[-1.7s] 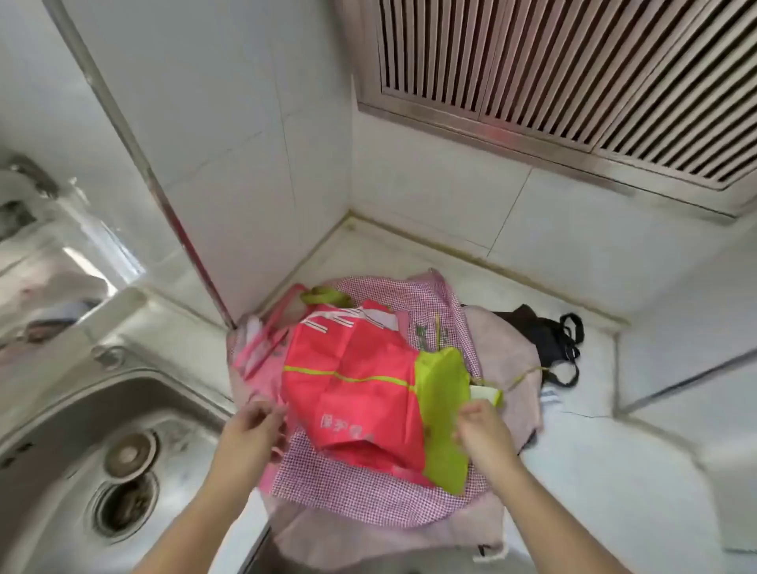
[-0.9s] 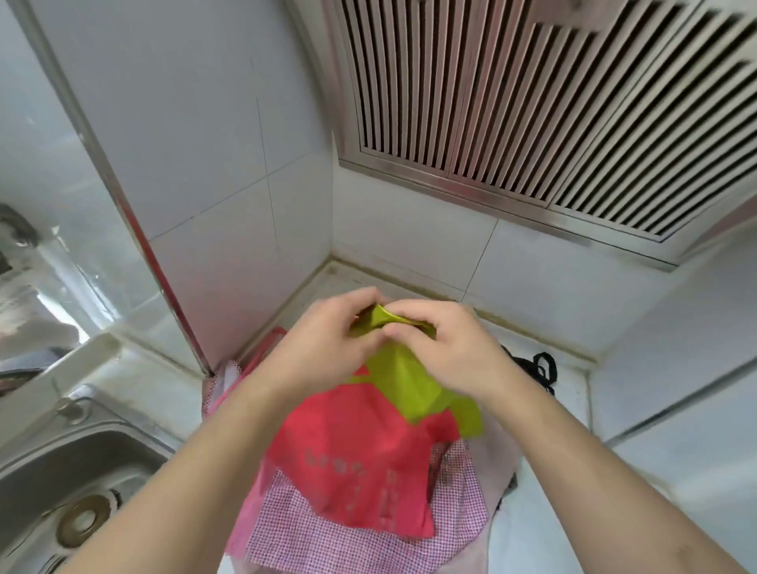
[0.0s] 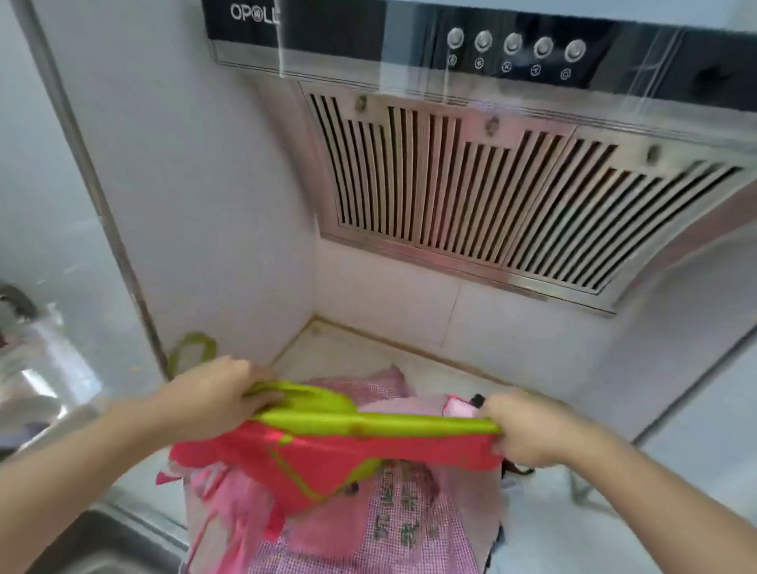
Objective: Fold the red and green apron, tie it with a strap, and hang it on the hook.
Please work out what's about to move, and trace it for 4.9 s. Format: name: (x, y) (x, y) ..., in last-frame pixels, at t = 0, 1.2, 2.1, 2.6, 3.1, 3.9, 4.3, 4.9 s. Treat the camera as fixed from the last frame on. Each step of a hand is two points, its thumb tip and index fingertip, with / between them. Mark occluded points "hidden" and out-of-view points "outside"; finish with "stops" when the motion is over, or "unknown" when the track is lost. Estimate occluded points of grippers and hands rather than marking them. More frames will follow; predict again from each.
red and green apron: (337, 447) (383, 495) (390, 418) (364, 496) (370, 474) (381, 447) (380, 454) (393, 461)
left hand: (291, 385)/(268, 386) (263, 464)/(271, 457) (253, 440)/(282, 430) (238, 560)/(237, 573) (272, 427)/(261, 444) (307, 423)/(309, 408) (262, 463)/(270, 421) (290, 487)/(280, 471)
right hand: (501, 445)/(503, 441) (529, 488)/(539, 480) (530, 490)/(510, 484) outside (520, 509)/(521, 506) (485, 479)/(500, 486) (513, 533)/(513, 530) (371, 517)/(361, 543)

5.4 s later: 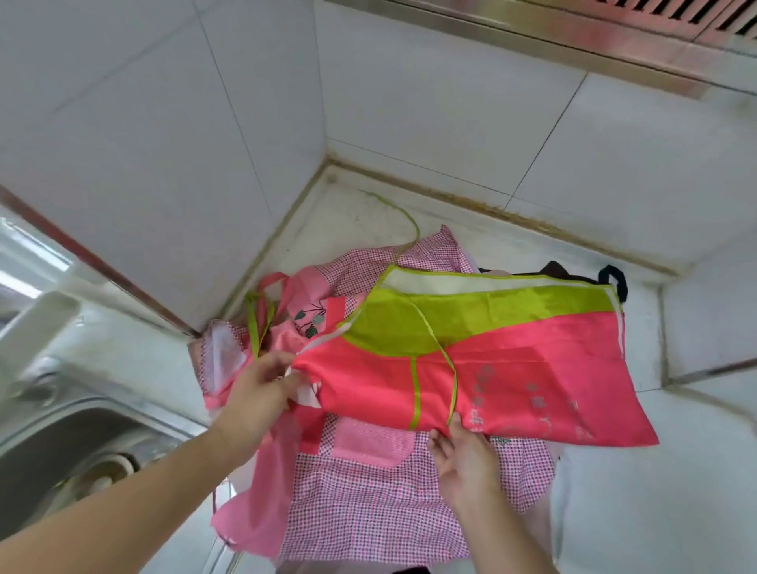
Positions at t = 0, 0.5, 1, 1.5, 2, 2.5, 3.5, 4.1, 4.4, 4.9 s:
red and green apron: (461, 359) (463, 364) (465, 374) (460, 383) (455, 359) (459, 374) (453, 362) (451, 371) (449, 374) (446, 374)
left hand: (301, 385)/(306, 378) (301, 381)/(297, 386) (266, 419)/(279, 415) (314, 386)/(324, 391) (313, 372)/(308, 370) (329, 445)/(351, 403) (401, 448)/(398, 384) (301, 402)/(339, 358) (403, 443)/(434, 401) (331, 401)/(360, 358)
right hand: (448, 415)/(444, 413) (452, 422)/(449, 422) (449, 441)/(447, 441) (411, 323)/(414, 302) (430, 270)/(422, 271) (449, 348)/(455, 342) (479, 447)/(460, 382) (630, 539)/(597, 471) (540, 503)/(512, 435) (561, 480)/(546, 431)

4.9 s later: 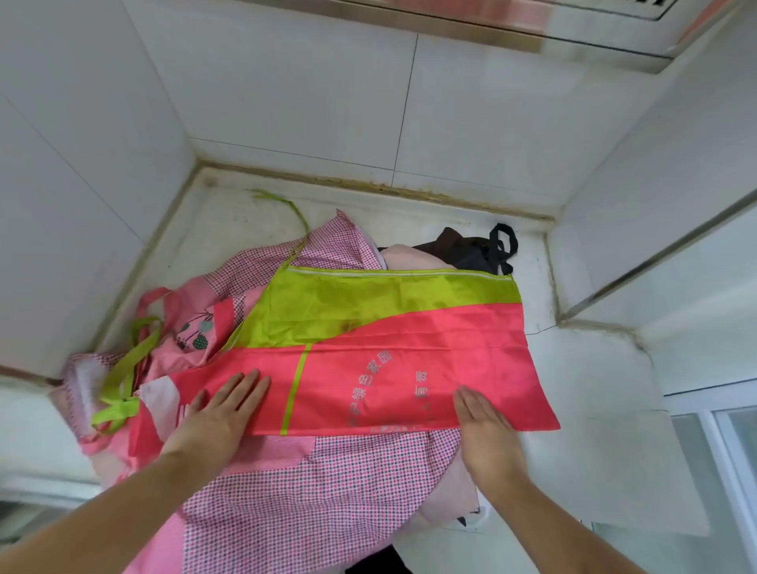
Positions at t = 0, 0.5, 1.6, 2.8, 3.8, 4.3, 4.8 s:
red and green apron: (352, 359) (356, 357) (356, 323) (356, 334) (368, 335) (306, 316) (301, 330)
left hand: (235, 417)/(258, 364) (203, 383)/(211, 386) (322, 331)/(315, 293) (336, 361)/(335, 321) (391, 365)/(355, 314) (364, 263)/(383, 306) (234, 336)/(247, 330)
right hand: (477, 432)/(459, 390) (506, 409)/(500, 412) (433, 334)/(444, 304) (489, 340)/(487, 341) (514, 341)/(507, 343) (398, 300)/(397, 292) (383, 371)/(401, 324)

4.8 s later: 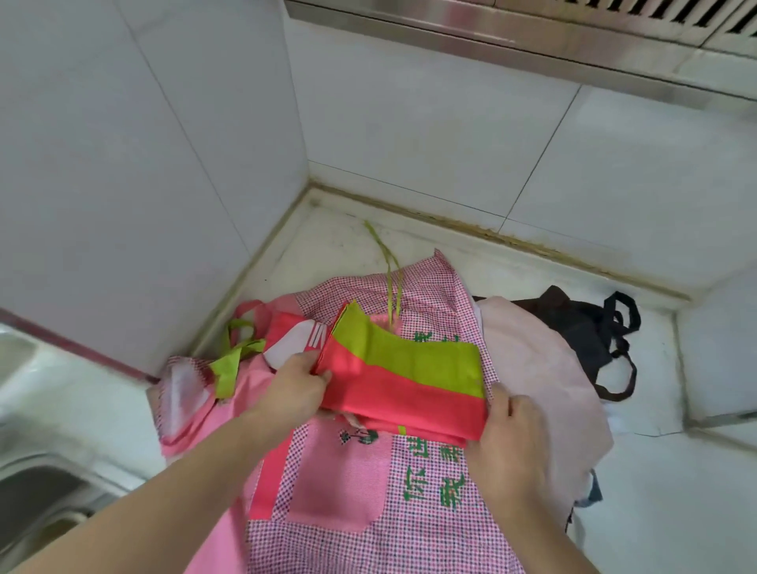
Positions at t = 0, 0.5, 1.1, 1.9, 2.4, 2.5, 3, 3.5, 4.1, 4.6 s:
red and green apron: (388, 379) (410, 396) (406, 396) (399, 409) (409, 411) (426, 418) (438, 427) stops
left hand: (323, 374)/(336, 369) (317, 387)/(319, 392) (391, 413)/(390, 368) (382, 431)/(375, 378) (392, 445)/(393, 391) (389, 442)/(391, 388) (391, 444)/(389, 377) (403, 449)/(426, 387) stops
right hand: (468, 444)/(496, 395) (517, 463)/(512, 429) (415, 417)/(416, 377) (471, 435)/(504, 397) (504, 433)/(508, 437) (522, 440)/(524, 441) (536, 453)/(546, 460) (449, 365)/(452, 361) (468, 359)/(463, 359) (449, 371)/(462, 371)

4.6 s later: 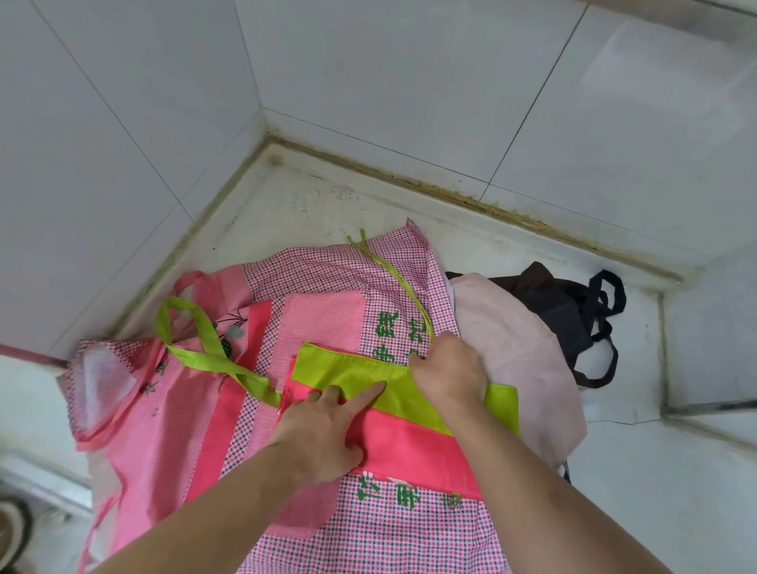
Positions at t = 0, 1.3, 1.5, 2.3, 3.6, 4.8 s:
red and green apron: (399, 421) (508, 453) (514, 464) (529, 462) (535, 468) (404, 424)
left hand: (364, 440)/(384, 372) (393, 445)/(389, 436) (416, 394)/(407, 387) (445, 340)/(450, 345) (452, 490)/(488, 443) (389, 441)/(376, 383)
right hand: (417, 355)/(431, 355) (653, 522)/(638, 505) (672, 566)/outside (487, 504)/(497, 503) outside (449, 462)/(455, 415)

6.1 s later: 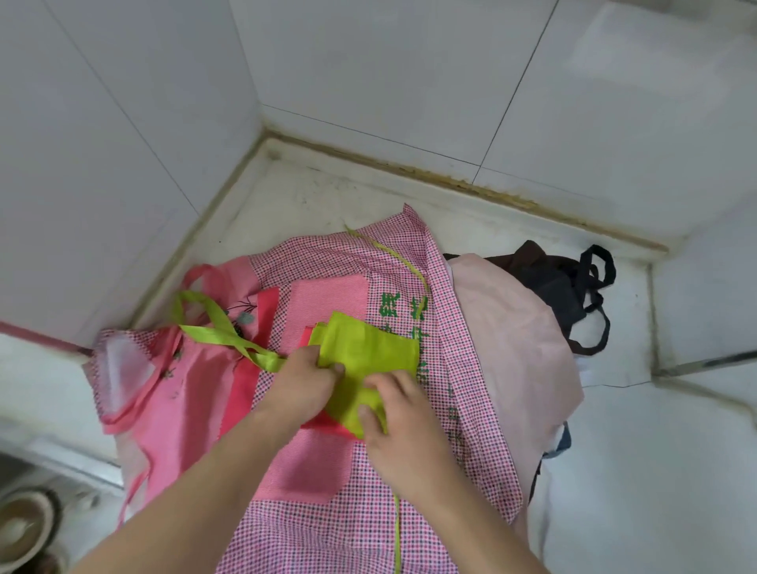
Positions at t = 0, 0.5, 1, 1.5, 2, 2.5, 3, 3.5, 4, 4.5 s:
red and green apron: (358, 373) (358, 380) (358, 384) (364, 380) (334, 374) (326, 367) (328, 372) (331, 369) (326, 371) (321, 370)
left hand: (341, 367)/(338, 377) (344, 395)/(340, 351) (356, 410)/(362, 351) (358, 413)/(361, 329) (358, 342)/(356, 328) (324, 350)/(319, 341) (326, 407)/(323, 360) (326, 410)/(325, 366) (290, 404)/(311, 367) (293, 420)/(314, 381)
right hand: (358, 407)/(358, 384) (377, 425)/(373, 379) (388, 393)/(409, 401) (394, 388)/(403, 389) (342, 407)/(360, 355) (300, 465)/(317, 404) (339, 387)/(343, 341) (337, 388)/(339, 338) (347, 436)/(326, 403) (335, 403)/(328, 391)

